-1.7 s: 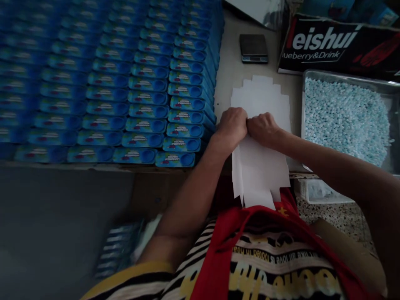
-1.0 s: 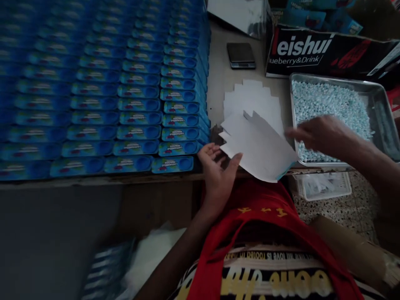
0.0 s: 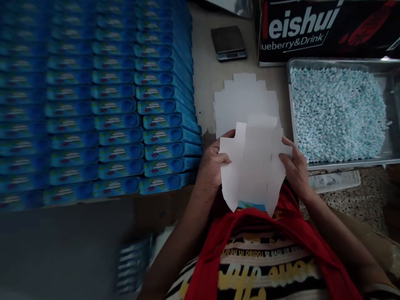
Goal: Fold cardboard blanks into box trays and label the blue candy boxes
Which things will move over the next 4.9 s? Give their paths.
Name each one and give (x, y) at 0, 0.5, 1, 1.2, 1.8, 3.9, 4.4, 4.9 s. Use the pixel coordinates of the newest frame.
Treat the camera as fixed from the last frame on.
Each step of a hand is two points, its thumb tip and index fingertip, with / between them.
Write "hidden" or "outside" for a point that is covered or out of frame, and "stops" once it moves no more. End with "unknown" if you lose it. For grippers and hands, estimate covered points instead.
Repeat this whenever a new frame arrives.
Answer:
white and blue cardboard tray blank: (252, 167) (255, 170) (254, 173) (255, 173) (251, 173) (259, 144) (257, 140) (250, 144)
left hand: (231, 160)/(237, 130) (240, 160)/(251, 133) (242, 150)/(246, 144) (238, 148)/(239, 144) (232, 136)/(232, 142) (228, 138)/(227, 132) (227, 137)/(213, 120) (242, 157)/(239, 166)
right hand: (282, 154)/(277, 137) (269, 148)/(266, 133) (269, 149)/(260, 142) (269, 147)/(257, 139) (259, 150)/(256, 127) (255, 176)/(254, 168) (262, 163)/(255, 165) (266, 156)/(259, 154)

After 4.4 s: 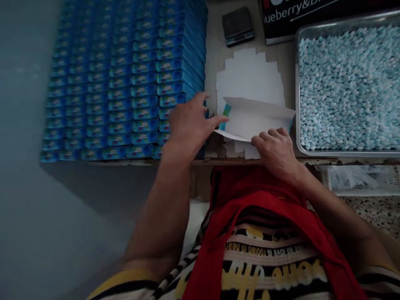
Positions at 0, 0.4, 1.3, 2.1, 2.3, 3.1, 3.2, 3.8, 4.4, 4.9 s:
white and blue cardboard tray blank: (256, 121) (255, 128) (251, 138) (255, 146) (250, 135) (247, 141) (248, 142) (243, 142) outside outside
white and blue cardboard tray blank: (250, 83) (250, 83) (250, 83) (250, 83) (250, 83) (250, 83) (250, 83) (250, 83) (250, 83) (260, 113)
left hand: (228, 118)/(216, 101) (240, 137)/(239, 147) (254, 152)/(249, 150) (229, 130)/(236, 139) (223, 109)/(235, 107) (240, 148)/(240, 148) (238, 151)/(240, 148) (235, 151)/(232, 157) (238, 114)/(228, 97) (244, 89)/(233, 62)
right hand: (259, 145)/(255, 148) (264, 138)/(258, 137) (253, 147)/(260, 144) (271, 127)/(264, 132) (258, 142)/(255, 141) (253, 150)/(247, 145) (249, 149)/(249, 144) (249, 152)/(248, 151) unknown

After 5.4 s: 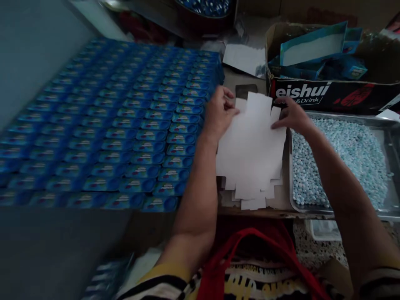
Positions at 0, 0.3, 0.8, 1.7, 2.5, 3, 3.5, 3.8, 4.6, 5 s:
white and blue cardboard tray blank: (252, 146) (252, 157) (250, 203) (256, 204) (256, 203) (255, 203) (257, 205) (258, 206) (248, 202) (251, 205)
left hand: (239, 112)/(235, 101) (215, 94)/(213, 90) (228, 181)/(234, 159) (242, 159)/(241, 159) (247, 162)/(246, 160) (245, 158)/(245, 158) (243, 188)/(246, 167) (223, 227)/(211, 226) (227, 182)/(232, 159) (232, 186)/(238, 170)
right hand: (271, 129)/(275, 104) (292, 148)/(290, 133) unknown

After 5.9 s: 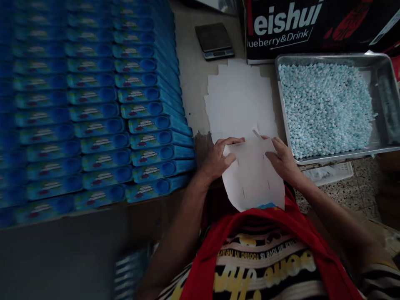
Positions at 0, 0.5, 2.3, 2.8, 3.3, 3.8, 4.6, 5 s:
white and blue cardboard tray blank: (253, 172) (254, 169) hidden (243, 140) (237, 133) (238, 134) (249, 141) (237, 132)
left hand: (234, 156)/(244, 143) (237, 139)/(233, 142) (223, 164)/(222, 146) (242, 159)/(247, 159) (246, 136)/(240, 145) (244, 153)/(243, 149) (238, 138)/(241, 147) (233, 143)/(233, 145)
right hand: (270, 152)/(257, 141) (259, 144)/(249, 134) unknown

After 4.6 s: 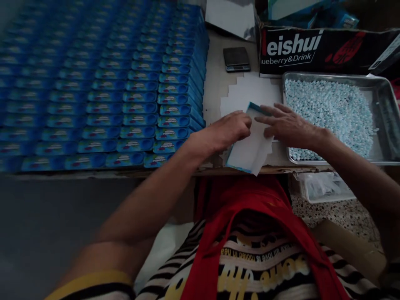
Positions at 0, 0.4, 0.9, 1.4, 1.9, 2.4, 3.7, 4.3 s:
white and blue cardboard tray blank: (251, 140) (242, 131) (241, 131) (240, 135) outside outside stops
white and blue cardboard tray blank: (249, 93) (249, 93) (249, 93) (249, 93) (249, 93) (249, 125) (252, 161) (253, 156)
left hand: (241, 132)/(242, 139) (236, 135)/(236, 138) (238, 140)/(234, 135) (241, 143)/(233, 146) (245, 100)/(233, 82) (244, 102)/(232, 81) (233, 141)/(241, 120) (245, 119)/(239, 115)
right hand: (275, 131)/(261, 136) (250, 140)/(241, 137) (251, 144)/(247, 141) (242, 142)/(250, 143) outside (269, 116)/(276, 98) (267, 132)/(265, 126) (268, 127)/(261, 116)

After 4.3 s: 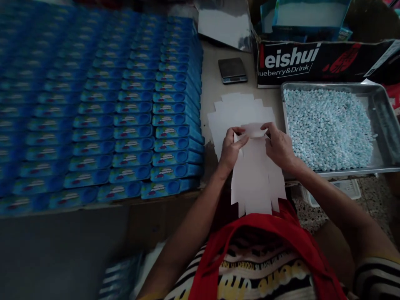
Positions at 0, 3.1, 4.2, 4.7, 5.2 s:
white and blue cardboard tray blank: (257, 171) (259, 168) (258, 179) (261, 178) (262, 171)
left hand: (248, 135)/(240, 130) (235, 155)/(222, 141) (240, 158)/(237, 139) (249, 139)/(248, 146) (245, 135)/(237, 136)
right hand: (271, 141)/(262, 130) (272, 153)/(261, 138) (270, 154)/(261, 149) (271, 155)/(261, 148) (268, 153)/(261, 137)

